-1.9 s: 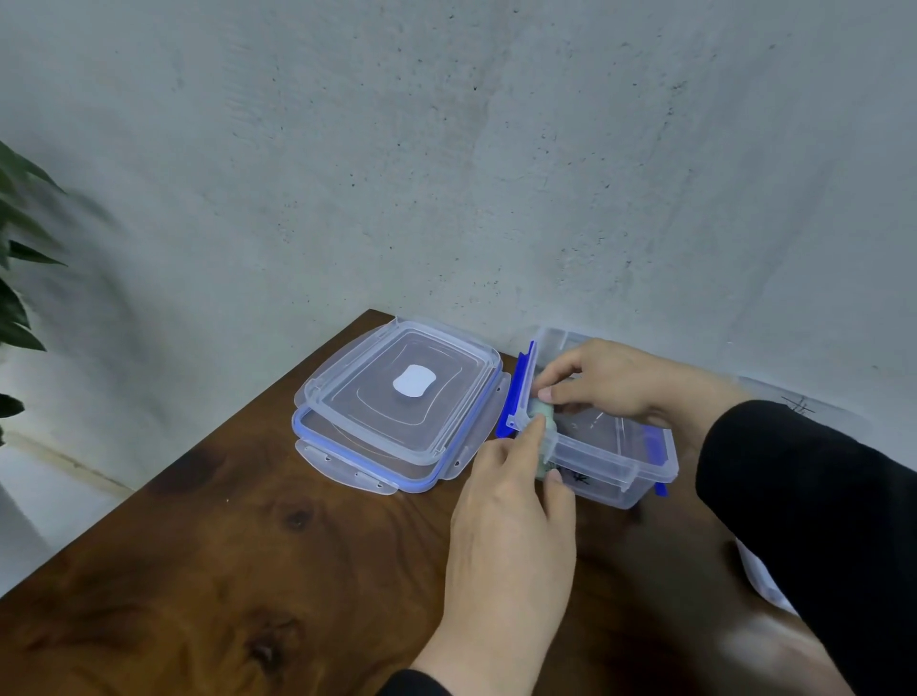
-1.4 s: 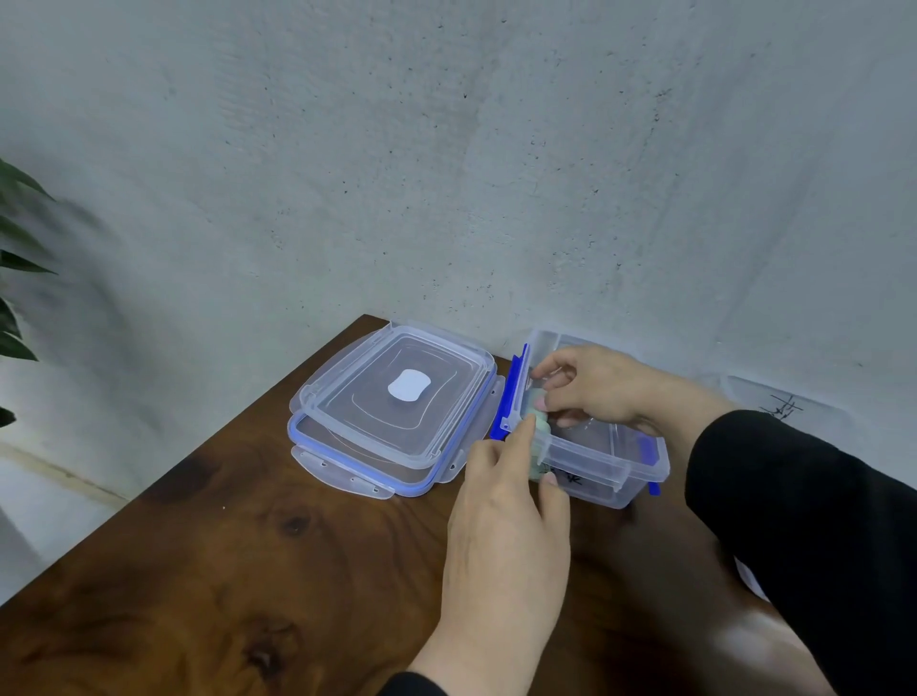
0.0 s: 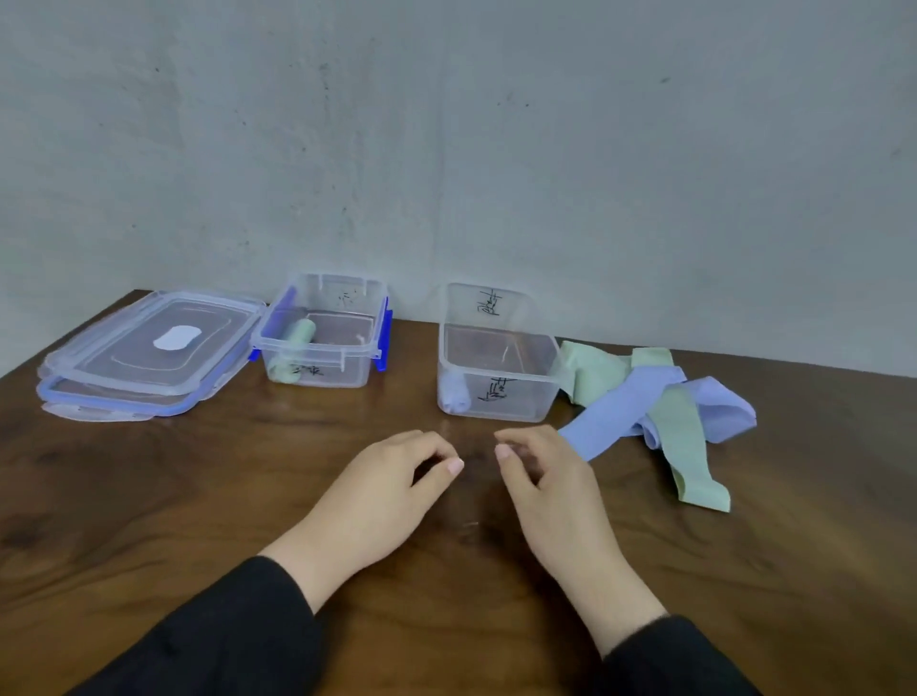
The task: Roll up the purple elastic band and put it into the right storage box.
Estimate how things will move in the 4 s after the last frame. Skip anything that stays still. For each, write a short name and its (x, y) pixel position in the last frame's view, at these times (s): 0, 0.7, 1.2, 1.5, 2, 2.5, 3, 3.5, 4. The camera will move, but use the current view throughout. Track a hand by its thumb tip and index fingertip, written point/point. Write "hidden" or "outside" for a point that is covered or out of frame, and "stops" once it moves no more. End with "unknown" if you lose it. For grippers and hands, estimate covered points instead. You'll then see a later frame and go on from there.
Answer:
purple 20 lb elastic band: (616, 412) (630, 437) (417, 447) (401, 480) (422, 541) (419, 532) (415, 544) (419, 571) (424, 564)
left hand: (459, 457)/(462, 468) (473, 498)/(486, 424) (334, 395)/(354, 401) (280, 393)/(293, 406) (371, 478)/(373, 445) (382, 469)/(398, 429) (415, 598)/(419, 559) outside (410, 686)/(406, 691)
right hand: (500, 447)/(492, 433) (527, 456)/(524, 472) (471, 484)/(489, 500) (484, 476)/(486, 483) (448, 545)/(464, 560) (418, 544)/(419, 538) (444, 684)/(452, 683) outside (445, 683)/outside

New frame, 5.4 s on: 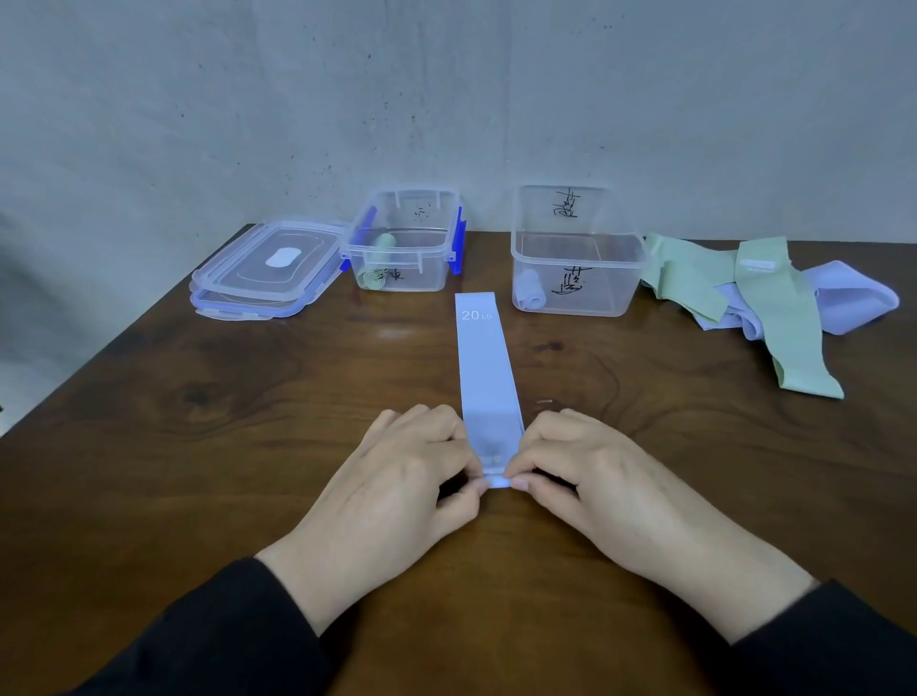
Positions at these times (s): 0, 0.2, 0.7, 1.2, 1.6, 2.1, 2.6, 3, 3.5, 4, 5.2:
purple 20 lb elastic band: (487, 387) (488, 385) (486, 383) (484, 375) (485, 369) (486, 364) (488, 367) (486, 363) (483, 359) (481, 361) (484, 368)
left hand: (486, 480)/(477, 486) (487, 477)/(476, 482) (483, 474)/(480, 470) (484, 458)/(479, 459) (489, 456)/(484, 447) (486, 444)/(479, 434) (478, 378)/(494, 382) (475, 371)/(493, 371) (475, 367)/(493, 373) (476, 368)/(492, 367) (478, 371)/(484, 360)
right hand: (515, 478)/(507, 486) (515, 469)/(506, 480) (509, 471)/(501, 465) (504, 464)/(502, 460) (503, 448)/(505, 452) (502, 434)/(500, 432) (496, 426)/(491, 423) (490, 420)/(478, 414) (489, 416)/(480, 401) (487, 412)/(479, 397) (484, 405)/(469, 391)

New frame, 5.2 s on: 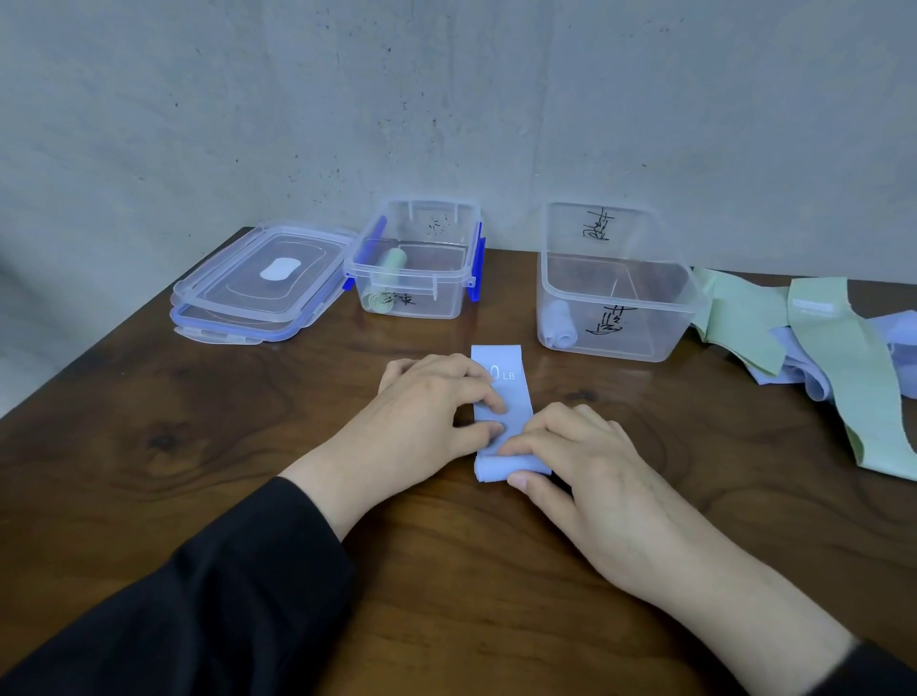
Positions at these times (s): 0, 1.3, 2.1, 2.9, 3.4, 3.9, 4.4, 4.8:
purple 20 lb elastic band: (509, 423) (508, 421) (506, 423) (504, 427) (503, 431) (505, 419) (509, 399) (508, 384)
left hand: (500, 425)/(507, 411) (493, 413)/(509, 397) (487, 400)/(498, 384) (484, 398)/(492, 406) (481, 396)/(517, 398) (460, 384)/(517, 395) (486, 373)/(497, 379) (506, 393)/(517, 352)
right hand: (509, 475)/(490, 453) (504, 457)/(490, 444) (507, 453)/(497, 437) (507, 454)/(496, 439) (515, 446)/(502, 433) (510, 436)/(499, 411) (504, 416)/(503, 377) (518, 396)/(505, 364)

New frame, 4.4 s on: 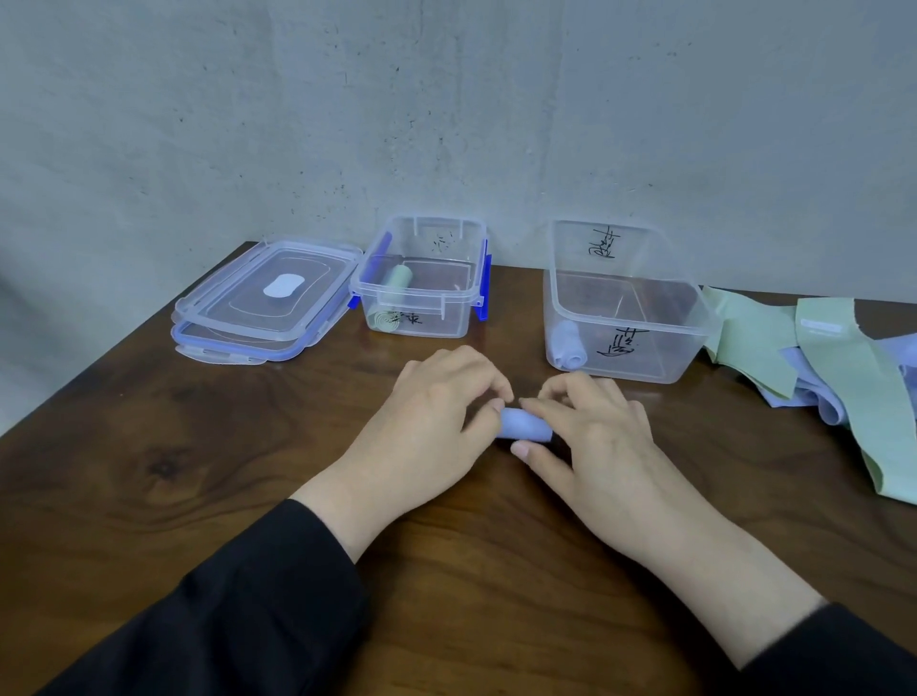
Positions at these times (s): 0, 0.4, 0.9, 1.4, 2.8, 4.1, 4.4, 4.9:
purple 20 lb elastic band: (521, 425) (519, 408) (518, 415) (514, 424) (527, 375) hidden (559, 304) (557, 300)
left hand: (497, 398)/(509, 404) (518, 418)/(528, 375) (529, 428)/(540, 387) (511, 423)/(531, 380) (510, 361)/(536, 380) (572, 319)/(574, 289) (573, 320)/(575, 292) (566, 316)/(556, 272)
right hand: (516, 442)/(513, 401) (530, 421)/(516, 387) (517, 440)/(514, 418) (511, 437)/(512, 421) (525, 412)/(534, 363) (555, 308)/(557, 299) (562, 301)/(555, 285) (557, 301)/(550, 282)

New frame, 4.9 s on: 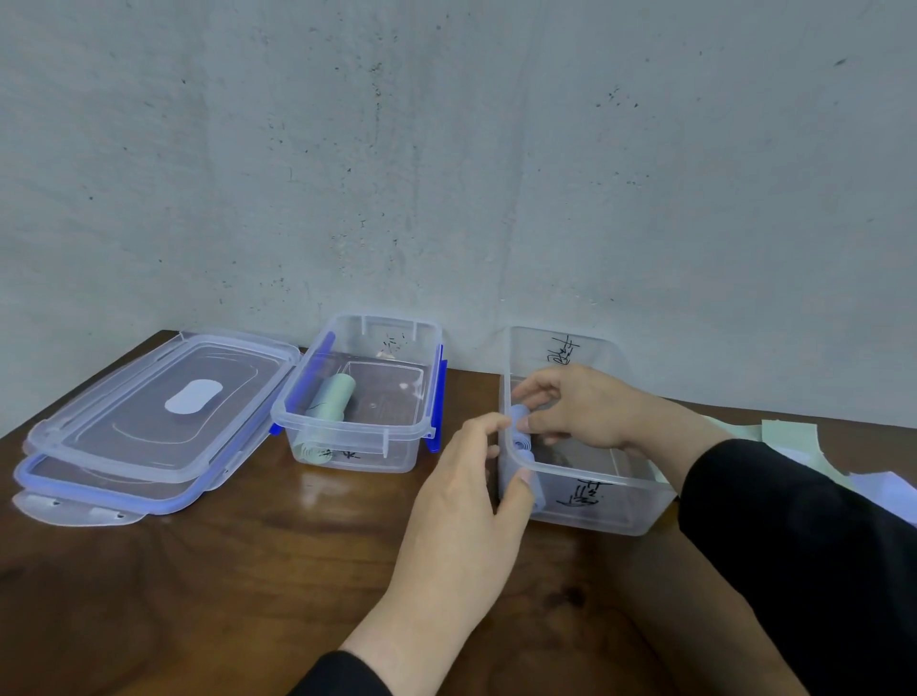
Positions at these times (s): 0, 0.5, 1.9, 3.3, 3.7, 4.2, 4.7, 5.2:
purple 20 lb elastic band: (519, 423) (521, 419) (521, 495) (574, 392) (562, 413) (528, 417) (519, 435) (519, 435)
left hand: (532, 468)/(520, 414) (497, 470)/(517, 414) (508, 466)/(513, 481) (518, 463)/(525, 409) (546, 477)/(530, 419) (530, 470)/(533, 425) (530, 473)/(534, 422) (534, 475)/(527, 412)
right hand: (520, 426)/(511, 401) (522, 423)/(519, 400) (510, 554)/(502, 442) (571, 428)/(578, 393) (563, 419)/(552, 411) (507, 443)/(513, 425) (516, 425)/(514, 414) (516, 421)/(517, 411)

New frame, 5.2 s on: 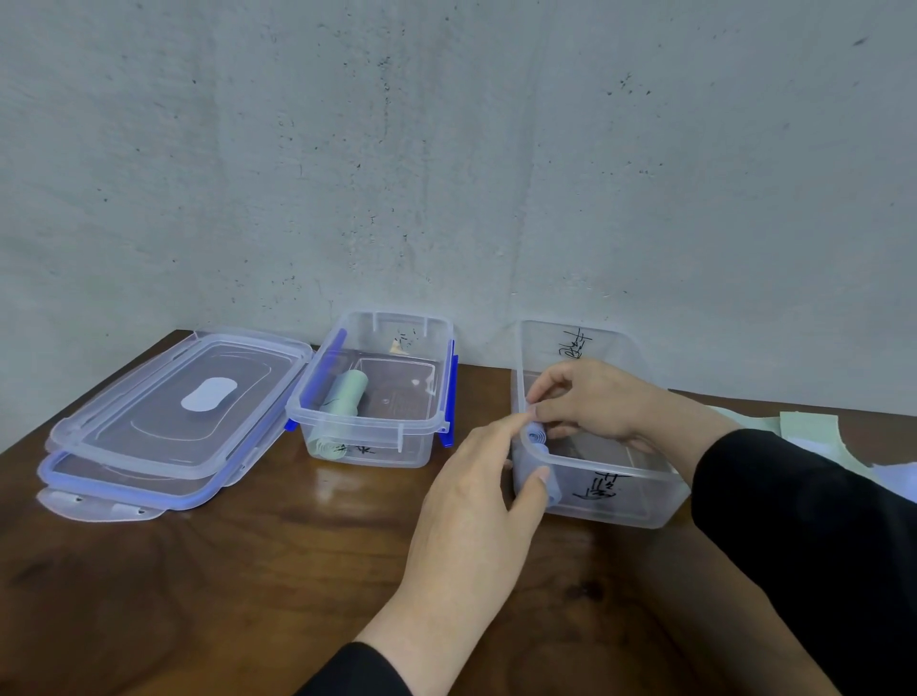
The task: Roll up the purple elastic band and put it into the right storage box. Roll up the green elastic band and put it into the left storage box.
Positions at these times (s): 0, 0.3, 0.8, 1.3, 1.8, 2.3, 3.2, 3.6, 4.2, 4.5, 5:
green 30 lb elastic band: (814, 436) (814, 436) (814, 436) (814, 436) (916, 558) outside outside outside outside outside outside
left hand: (551, 468)/(543, 405) (554, 471)/(535, 397) (511, 434)/(516, 452) (637, 563)/(592, 616) (646, 647)/(658, 654) outside/(639, 626) (410, 666)/(419, 576) (458, 652)/(458, 588) outside outside outside
right hand: (530, 415)/(531, 405) (525, 414)/(528, 399) (631, 284)/(621, 359) (658, 575)/(648, 584) outside outside outside/(693, 691) outside outside outside outside

